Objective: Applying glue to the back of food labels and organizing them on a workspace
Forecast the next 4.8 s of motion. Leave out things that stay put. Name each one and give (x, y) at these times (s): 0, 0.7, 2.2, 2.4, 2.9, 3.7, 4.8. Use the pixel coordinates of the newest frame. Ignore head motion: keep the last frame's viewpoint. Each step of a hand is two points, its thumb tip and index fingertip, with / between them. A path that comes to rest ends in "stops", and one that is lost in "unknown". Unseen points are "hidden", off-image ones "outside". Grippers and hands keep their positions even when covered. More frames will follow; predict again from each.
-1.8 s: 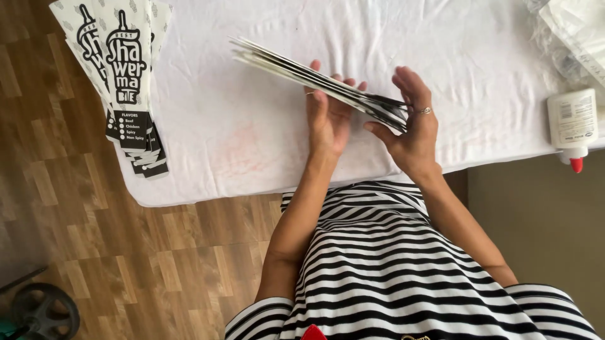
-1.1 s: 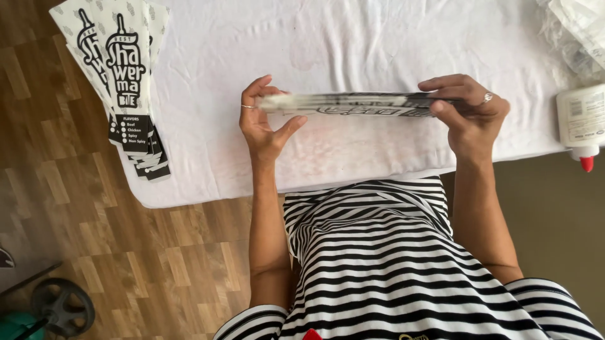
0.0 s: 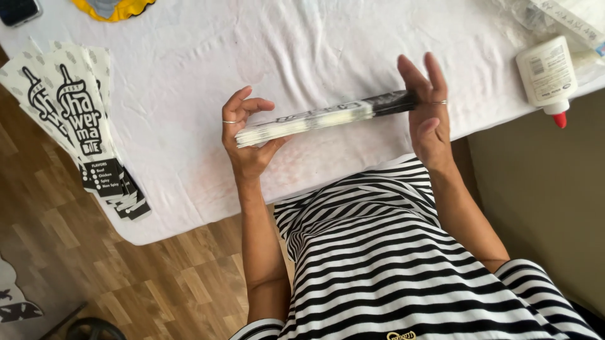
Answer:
stack of black-and-white shawarma labels: (326, 117) (326, 117) (327, 112) (324, 122) (294, 149) (269, 224) (329, 219)
left hand: (292, 132)/(248, 90) (291, 133)/(250, 100) (289, 125)/(260, 102) (281, 127)/(257, 111) (388, 195)/(361, 145) (267, 204)/(263, 213) (352, 182)/(353, 171)
right hand: (431, 122)/(430, 58) (408, 85)/(410, 82) (397, 111)/(417, 66) (397, 114)/(403, 100) (377, 171)/(401, 144) (416, 142)/(431, 130) (381, 179)/(363, 175)

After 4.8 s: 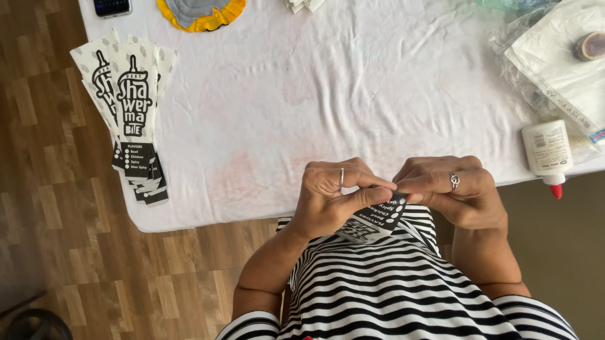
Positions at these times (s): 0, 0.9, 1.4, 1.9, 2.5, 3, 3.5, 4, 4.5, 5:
stack of black-and-white shawarma labels: (371, 217) hidden hidden outside hidden hidden hidden hidden hidden hidden
black-and-white shawarma label: (135, 106) (135, 106) (141, 110) (228, 96) (348, 93) (356, 104) (360, 107) (359, 108) (358, 104) (362, 96)
black-and-white shawarma label: hidden hidden hidden (178, 92) (286, 93) (290, 101) (290, 101) (290, 101) (290, 101) (318, 97)
left hand: (389, 193)/(392, 184) (235, 148)/(231, 140) (140, 140)/(120, 123) (238, 137)/(202, 115) (302, 133)/(285, 108) (371, 172)/(367, 163) (371, 166)/(367, 162) (361, 166)/(367, 159) (353, 165)/(363, 157) (339, 152)/(345, 129)

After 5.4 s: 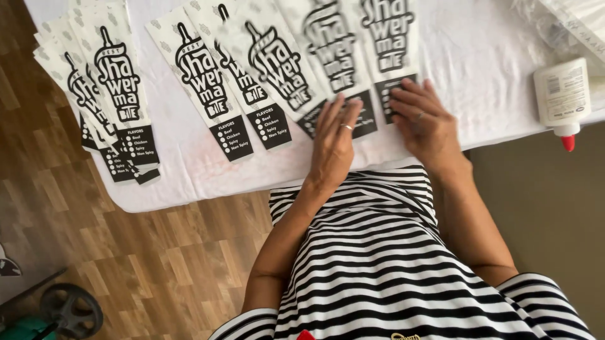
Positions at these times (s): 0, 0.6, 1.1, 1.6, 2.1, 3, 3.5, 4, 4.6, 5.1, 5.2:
black-and-white shawarma label: (390, 42) (428, 47) (428, 47) (428, 47) (439, 39) (471, 44) stops
black-and-white shawarma label: (336, 55) (357, 60) (357, 62) (358, 64) (388, 41) (422, 47) (424, 49) stops
black-and-white shawarma label: (284, 76) (288, 80) (288, 80) (288, 80) (288, 80) (285, 74) (379, 43) (379, 56) stops
black-and-white shawarma label: (245, 77) (245, 77) (245, 77) (245, 77) (245, 77) (245, 77) (245, 77) (245, 77) (245, 77) (250, 74) (273, 62)
left hand: (347, 121)/(357, 101) (365, 143)/(359, 129) (371, 136)/(365, 134) (365, 135)/(362, 128) (383, 124)/(393, 100) (332, 116)/(336, 95) (385, 98)/(403, 74) (385, 130)/(383, 123) (385, 121)/(382, 111) (284, 126)/(286, 96) (301, 118)/(304, 88)
right hand: (391, 115)/(388, 102) (377, 137)/(378, 130) (375, 132)/(380, 132) (380, 129)/(381, 125) (432, 111)/(436, 89) (473, 101)/(477, 88) (414, 116)/(417, 103) (392, 126)/(394, 121) (394, 118)/(397, 116) (403, 118)/(391, 109) (403, 118)/(390, 109)

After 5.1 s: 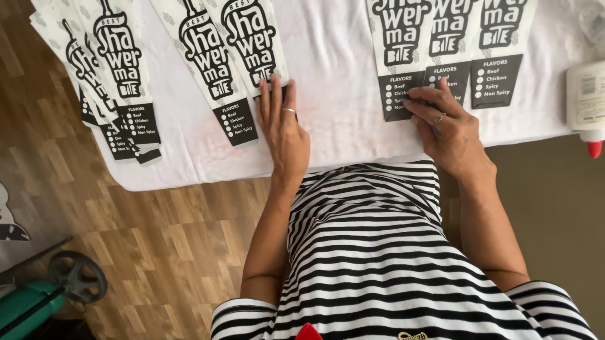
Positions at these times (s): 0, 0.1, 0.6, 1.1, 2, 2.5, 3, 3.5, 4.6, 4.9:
black-and-white shawarma label: (258, 55) (283, 43) (357, 40) (356, 47) stops
black-and-white shawarma label: (213, 66) (213, 66) (213, 66) (213, 66) (213, 66) (222, 61) (316, 50) (313, 55) stops
left hand: (292, 112)/(295, 81) (310, 105)/(315, 73) (379, 100)/(373, 76) (358, 126)/(356, 117) (358, 113)/(352, 109) (258, 119)/(255, 87) (334, 95)/(329, 69) (320, 122)/(315, 99) (321, 120)/(316, 115) (284, 121)/(286, 113)
right hand: (418, 112)/(407, 102) (418, 112)/(406, 102) (420, 114)/(407, 101) (373, 119)/(370, 115) (366, 113)/(371, 111) (370, 116)/(361, 108) (369, 117)/(361, 106) (332, 125)/(331, 116) (326, 118)/(328, 113) (332, 118)/(326, 111)

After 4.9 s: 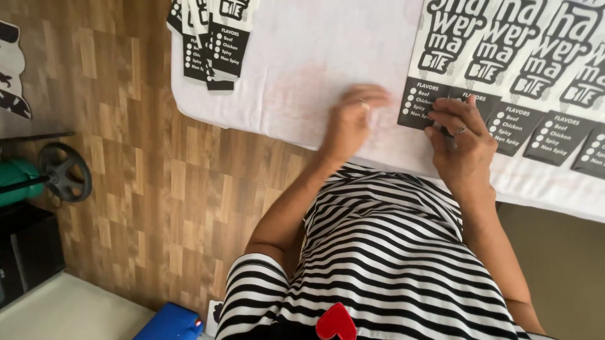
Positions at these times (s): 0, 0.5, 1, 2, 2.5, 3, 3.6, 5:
black-and-white shawarma label: (233, 14) (334, 17) (394, 43) (390, 46) stops
black-and-white shawarma label: hidden (234, 4) (234, 4) (234, 4) (225, 8) (341, 33) (344, 38) (388, 49)
left hand: (373, 107)/(385, 100) (320, 89)/(344, 49) (364, 100)/(391, 76) (374, 108)/(371, 102) (265, 56)/(250, 31) (341, 90)/(349, 65) (339, 105)/(337, 84) (284, 75)/(270, 50)
right hand: (431, 124)/(431, 115) (432, 123)/(429, 111) (431, 126)/(428, 107) (382, 111)/(388, 111) (384, 112)/(382, 103) (385, 113)/(381, 104) (371, 109)/(366, 100) (346, 105)/(341, 100)

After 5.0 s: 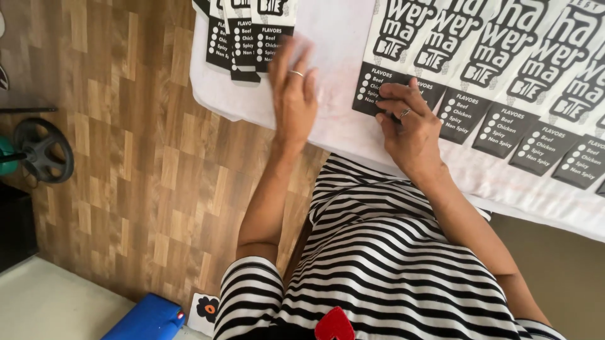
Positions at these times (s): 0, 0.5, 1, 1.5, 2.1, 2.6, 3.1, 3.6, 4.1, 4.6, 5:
black-and-white shawarma label: (273, 14) (350, 30) (352, 34) (351, 37) (349, 38) (352, 34) stops
black-and-white shawarma label: hidden (248, 18) (248, 18) (248, 18) (248, 18) (245, 11) (309, 22) (305, 28) (305, 27) (306, 27) (309, 22)
left hand: (315, 73)/(308, 46) (368, 98)/(357, 63) (327, 99)/(331, 82) (324, 99)/(328, 86) (322, 90)/(329, 85) (279, 51)/(260, 29) (321, 74)/(315, 50) (291, 89)/(296, 73) (288, 84)/(291, 73) (293, 75)/(289, 69) (270, 56)/(266, 40)
right hand: (383, 112)/(379, 106) (381, 111)/(377, 104) (347, 107)/(348, 94) (338, 100)/(342, 99) (338, 95)/(345, 93) (343, 97)/(343, 91) (341, 97)/(339, 88) (319, 94)/(316, 81) (300, 85)/(304, 82) (308, 80)/(309, 77) (309, 81)/(307, 77)

